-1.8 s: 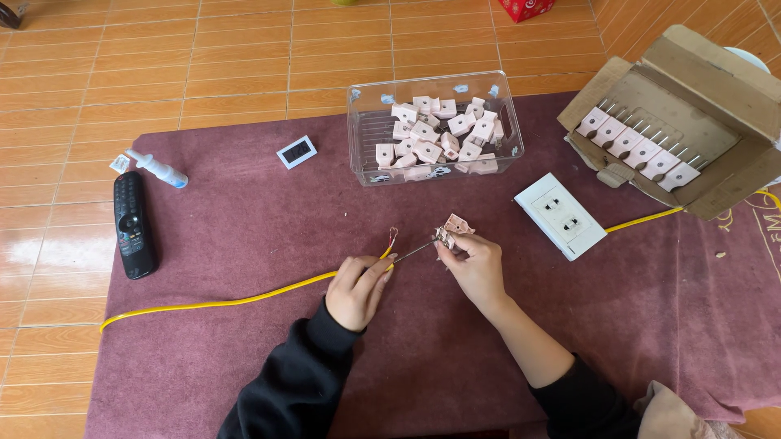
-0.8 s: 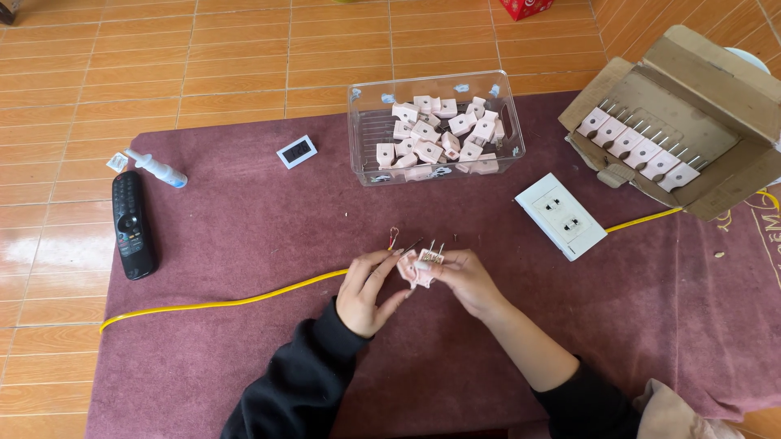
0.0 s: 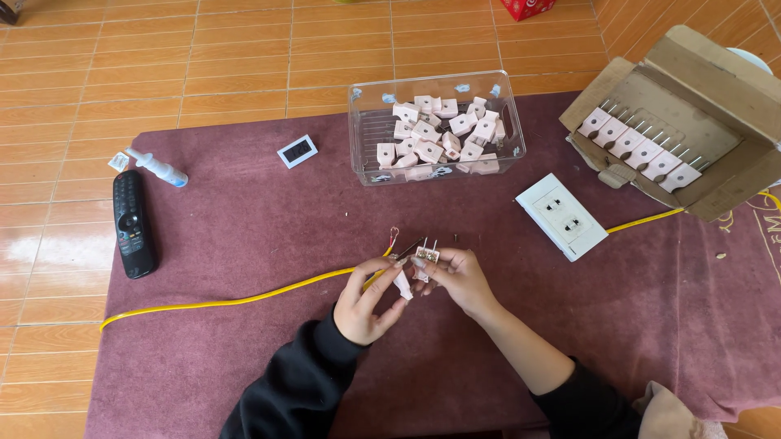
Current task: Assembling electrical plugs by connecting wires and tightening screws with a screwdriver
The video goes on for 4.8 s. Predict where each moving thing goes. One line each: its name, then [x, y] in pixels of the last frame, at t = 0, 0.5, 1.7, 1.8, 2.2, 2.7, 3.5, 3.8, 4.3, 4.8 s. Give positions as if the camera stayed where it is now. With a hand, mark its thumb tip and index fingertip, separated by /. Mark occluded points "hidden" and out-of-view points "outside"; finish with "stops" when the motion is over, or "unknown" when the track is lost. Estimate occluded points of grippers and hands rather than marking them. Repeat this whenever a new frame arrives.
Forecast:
yellow and blue screwdriver: [386, 270] [405, 252] [402, 254] [401, 255] [398, 258] [396, 258] [397, 260] [390, 265] [368, 269] [394, 277]
pink plug body with metal prongs: [426, 260] [418, 272] [412, 272] [411, 273] [409, 274] [409, 274] [427, 253] [479, 220] [451, 235] [454, 232]
pink plug cover: [403, 284] [408, 279] [411, 278] [410, 279] [408, 280] [407, 279] [426, 256] [478, 222] [451, 238] [453, 234]
small metal screw: [455, 237] [455, 237] [455, 237] [455, 237] [455, 237] [455, 237] [455, 237] [455, 237] [441, 251] [428, 264]
left hand: [405, 294]/[400, 266] [408, 288]/[409, 266] [414, 297]/[409, 268] [413, 298]/[408, 270] [411, 295]/[401, 270] [408, 293]/[400, 270] [404, 285]/[393, 260] [376, 287]/[386, 269] [376, 275]/[371, 259] [391, 285]/[387, 273]
right hand: [421, 263]/[416, 259] [407, 293]/[404, 269] [407, 289]/[403, 269] [407, 288]/[402, 268] [402, 298]/[398, 268] [403, 302]/[399, 269] [426, 266]/[425, 249] [471, 222]/[475, 223] [444, 237]/[443, 234] [445, 244]/[450, 234]

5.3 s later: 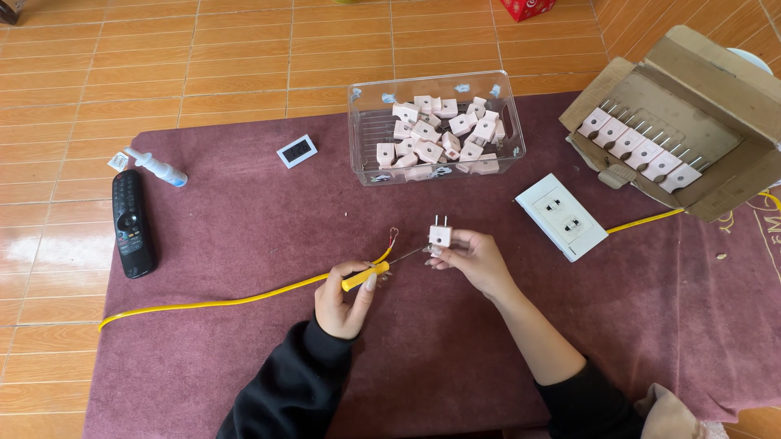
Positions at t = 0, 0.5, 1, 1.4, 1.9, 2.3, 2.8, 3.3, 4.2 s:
yellow and blue screwdriver: [379, 270] [382, 269] [385, 272] [385, 270] [383, 268] [394, 277] [392, 274] [377, 265] [384, 277]
pink plug body with metal prongs: [441, 235] [431, 244] [432, 243] [437, 242] [472, 228] [451, 233] [452, 228] [433, 245] [459, 220]
pink plug cover: [439, 238] [431, 246] [432, 245] [437, 245] [472, 231] [451, 235] [452, 231] [433, 248] [459, 223]
small metal screw: [425, 249] [430, 245] [431, 248] [434, 255] [436, 263] [438, 269] hidden hidden [411, 264]
left hand: [373, 277]/[369, 268] [373, 281]/[368, 270] [379, 282]/[373, 272] [378, 279]/[373, 270] [377, 277]/[372, 267] [389, 284]/[385, 274] [386, 282]/[382, 272] [367, 271]/[364, 265] [382, 279]/[377, 273]
right hand: [436, 250]/[438, 236] [431, 259]/[427, 248] [430, 257]/[428, 246] [439, 247]/[434, 241] [471, 224]/[471, 231] [450, 234]/[452, 233] [448, 238]/[450, 229] [434, 255]/[427, 249] [455, 229]/[455, 224]

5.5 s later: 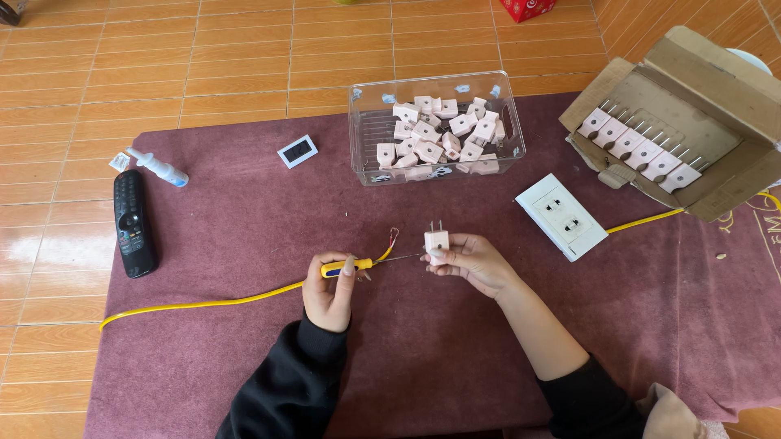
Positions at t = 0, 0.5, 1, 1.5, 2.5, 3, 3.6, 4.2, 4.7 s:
yellow and blue screwdriver: [365, 263] [372, 259] [385, 258] [388, 264] [382, 270] [388, 275] [387, 269] stops
pink plug body with metal prongs: [437, 243] [449, 228] [442, 228] [439, 230] stops
pink plug cover: [437, 245] [449, 231] [442, 230] [439, 232] [439, 231] [435, 236] stops
left hand: [351, 264]/[352, 261] [359, 267]/[359, 255] [376, 268]/[379, 251] [387, 275]/[388, 259] [381, 277]/[383, 266] [386, 282]/[390, 269] [383, 274]/[379, 243] [375, 270]/[383, 253] [379, 270]/[384, 253]
right hand: [437, 252]/[431, 247] [444, 238]/[447, 236] [440, 243]/[440, 231] [439, 245]/[440, 235] [440, 244]/[443, 234] [435, 250]/[439, 238] [438, 249]/[443, 233] stops

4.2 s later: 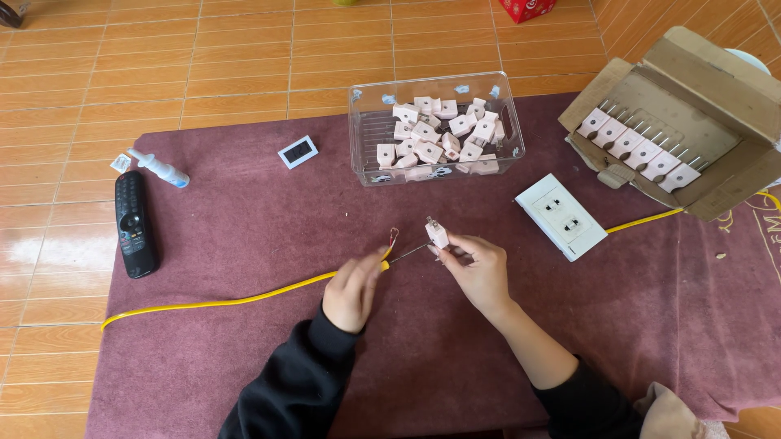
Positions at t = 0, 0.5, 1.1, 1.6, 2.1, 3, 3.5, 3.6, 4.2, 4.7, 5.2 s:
left hand: [376, 270]/[383, 253] [379, 270]/[385, 253] [379, 267]/[384, 266] [376, 272]/[394, 264] [384, 279]/[400, 275] [385, 275]/[399, 259] [380, 272]/[391, 253] [383, 274]/[402, 262] [385, 277]/[397, 271] [385, 271]/[396, 265] [387, 270]/[394, 264]

